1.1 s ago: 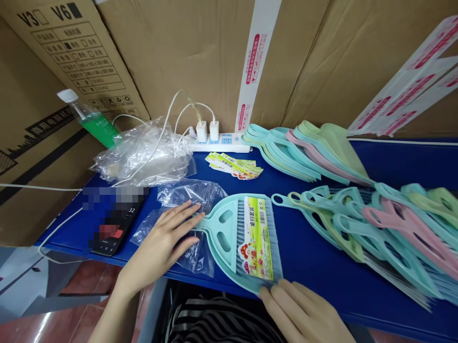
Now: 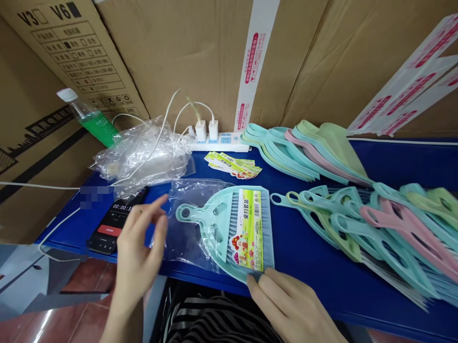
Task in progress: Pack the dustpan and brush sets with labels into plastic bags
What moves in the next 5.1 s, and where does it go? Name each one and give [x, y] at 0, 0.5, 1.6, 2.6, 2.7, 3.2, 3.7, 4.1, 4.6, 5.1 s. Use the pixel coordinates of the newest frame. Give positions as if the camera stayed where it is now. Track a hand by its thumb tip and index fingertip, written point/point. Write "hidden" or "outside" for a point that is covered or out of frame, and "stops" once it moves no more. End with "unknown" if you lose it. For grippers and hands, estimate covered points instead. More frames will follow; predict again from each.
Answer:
light blue dustpan and brush set with label: [233, 230] [230, 226] [219, 221] [211, 232] [210, 233] [205, 237] [202, 227] [206, 229] [211, 227] [213, 230]
clear plastic bag: [197, 225] [197, 227] [191, 227] [190, 223] [189, 223] [194, 232] [194, 225] [200, 231] [215, 233] [217, 236]
left hand: [172, 219]/[179, 200] [169, 213]/[174, 210] [173, 211]/[171, 214] [164, 209]/[161, 215] [163, 208]/[164, 210] [163, 203]/[165, 212] [160, 201]/[159, 215] [161, 203]/[160, 217] [164, 203]/[159, 217] [167, 203]/[162, 219]
right hand: [263, 287]/[249, 294] [267, 277]/[251, 286] [261, 273]/[233, 264] [217, 186]/[207, 192] [218, 189]/[206, 191] [228, 203]/[214, 197] [237, 191]/[223, 188] [235, 217]/[231, 187] [249, 216]/[244, 186] [254, 204]/[243, 197]

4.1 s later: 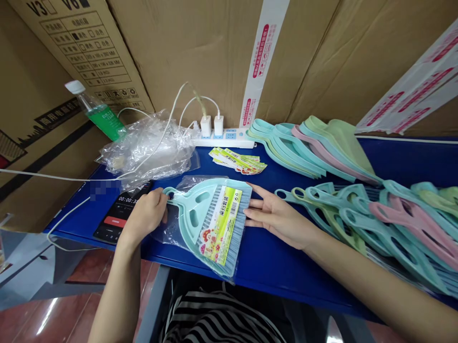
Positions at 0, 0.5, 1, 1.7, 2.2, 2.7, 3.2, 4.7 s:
light blue dustpan and brush set with label: [210, 222] [215, 220] [217, 224] [217, 226] [219, 227] [221, 232] [222, 224] [223, 210]
clear plastic bag: [204, 224] [219, 227] [220, 230] [222, 232] [228, 233] [227, 242] [225, 238] [227, 227]
left hand: [165, 196]/[164, 209] [169, 196]/[164, 209] [172, 196]/[166, 211] [177, 191]/[176, 203] [182, 219]/[182, 214] [176, 226]/[177, 223] [212, 262]/[216, 240] [210, 252]/[222, 244]
right hand: [239, 210]/[235, 182] [253, 210]/[249, 181] [259, 199]/[248, 192] [261, 195]/[249, 186] [211, 177]/[203, 175] [218, 180]/[206, 177] [243, 195]/[229, 180] [275, 240]/[249, 225]

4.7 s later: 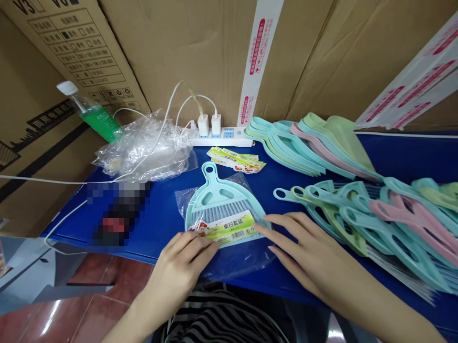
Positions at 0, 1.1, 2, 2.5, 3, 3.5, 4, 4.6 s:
light blue dustpan and brush set with label: [222, 212] [227, 214] [227, 211] [227, 211] [227, 212] [227, 211] [227, 211] [232, 217]
clear plastic bag: [225, 229] [228, 225] [227, 215] [227, 216] [227, 215] [226, 214] [226, 215] [232, 222]
left hand: [209, 254]/[221, 246] [191, 256]/[200, 262] [198, 222]/[202, 226] [213, 237]/[226, 229] [190, 233]/[210, 229] [174, 235]/[197, 228] [188, 231]/[197, 229] [191, 242]/[199, 246]
right hand: [275, 241]/[248, 225] [271, 272]/[259, 244] [271, 230]/[263, 230] [253, 236]/[236, 231] [270, 235]/[257, 227] [271, 236]/[262, 230] [272, 239]/[263, 231] [286, 244]/[271, 235]

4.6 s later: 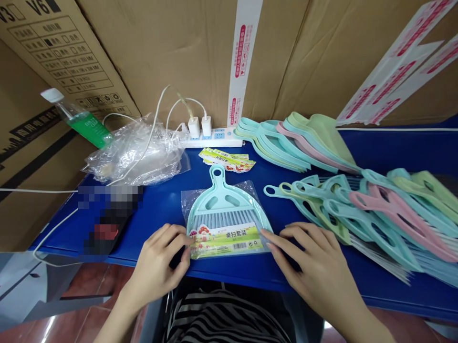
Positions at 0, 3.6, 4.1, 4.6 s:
light blue dustpan and brush set with label: [224, 217] hidden [413, 143] [413, 143]
clear plastic bag: [224, 222] hidden outside outside
left hand: [185, 245]/[193, 247] [212, 235]/[221, 231] [213, 221]/[219, 224] [199, 179]/[208, 167]

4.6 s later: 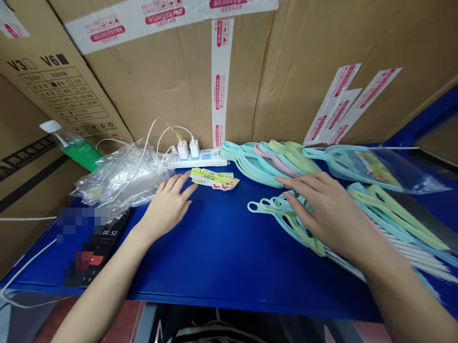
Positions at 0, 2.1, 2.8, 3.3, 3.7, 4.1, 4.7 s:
green dustpan: [298, 156] [298, 156] [303, 164] [270, 166] [213, 240] [217, 265] [215, 262]
green brush with gray bristles: [404, 212] [415, 210] outside outside [289, 213] [221, 234] [212, 247]
left hand: [187, 199]/[196, 188] [218, 201]/[229, 195] [303, 166]/[301, 172] [265, 182]/[259, 188] [196, 280]/[202, 276] [200, 302]/[211, 295] [165, 240]/[171, 231]
right hand: [285, 192]/[271, 180] [376, 195]/[356, 188] [367, 218]/[333, 203] [355, 219]/[325, 198] [231, 224]/[219, 210] [185, 252]/[181, 239] [170, 261]/[173, 245]

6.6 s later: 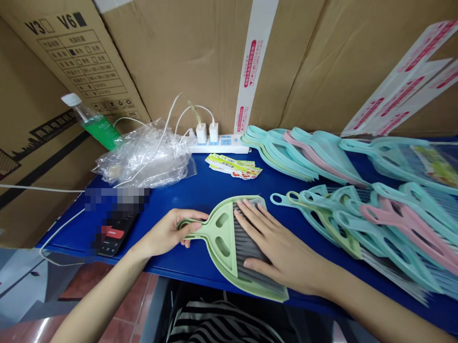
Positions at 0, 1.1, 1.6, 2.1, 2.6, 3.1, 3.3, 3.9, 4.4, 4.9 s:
green dustpan: [242, 245] [222, 233] [221, 236] [222, 236] [222, 236] [223, 237] [223, 238] [223, 238] stops
green brush with gray bristles: [236, 240] [216, 229] [215, 232] [216, 232] [216, 232] [216, 233] [216, 234] stops
yellow-green paper label: [237, 167] [233, 166] [235, 166] [238, 173] [233, 220] [234, 229] [234, 230] [234, 232] [238, 233] [235, 236]
left hand: [207, 226]/[211, 222] [189, 220]/[197, 211] [188, 222]/[198, 212] [188, 221]/[198, 212] [189, 222]/[199, 213] [190, 221]/[200, 213] [190, 222]/[200, 213] [189, 222]/[200, 214] [186, 211]/[197, 208] [193, 217]/[200, 213]
right hand: [241, 260]/[230, 212] [260, 179]/[243, 168] [253, 178]/[249, 180] [260, 190]/[244, 186] [221, 264]/[214, 236] [231, 259]/[220, 217] [230, 260]/[221, 215] [229, 262]/[221, 215] [238, 247]/[223, 218] [244, 235]/[234, 205]

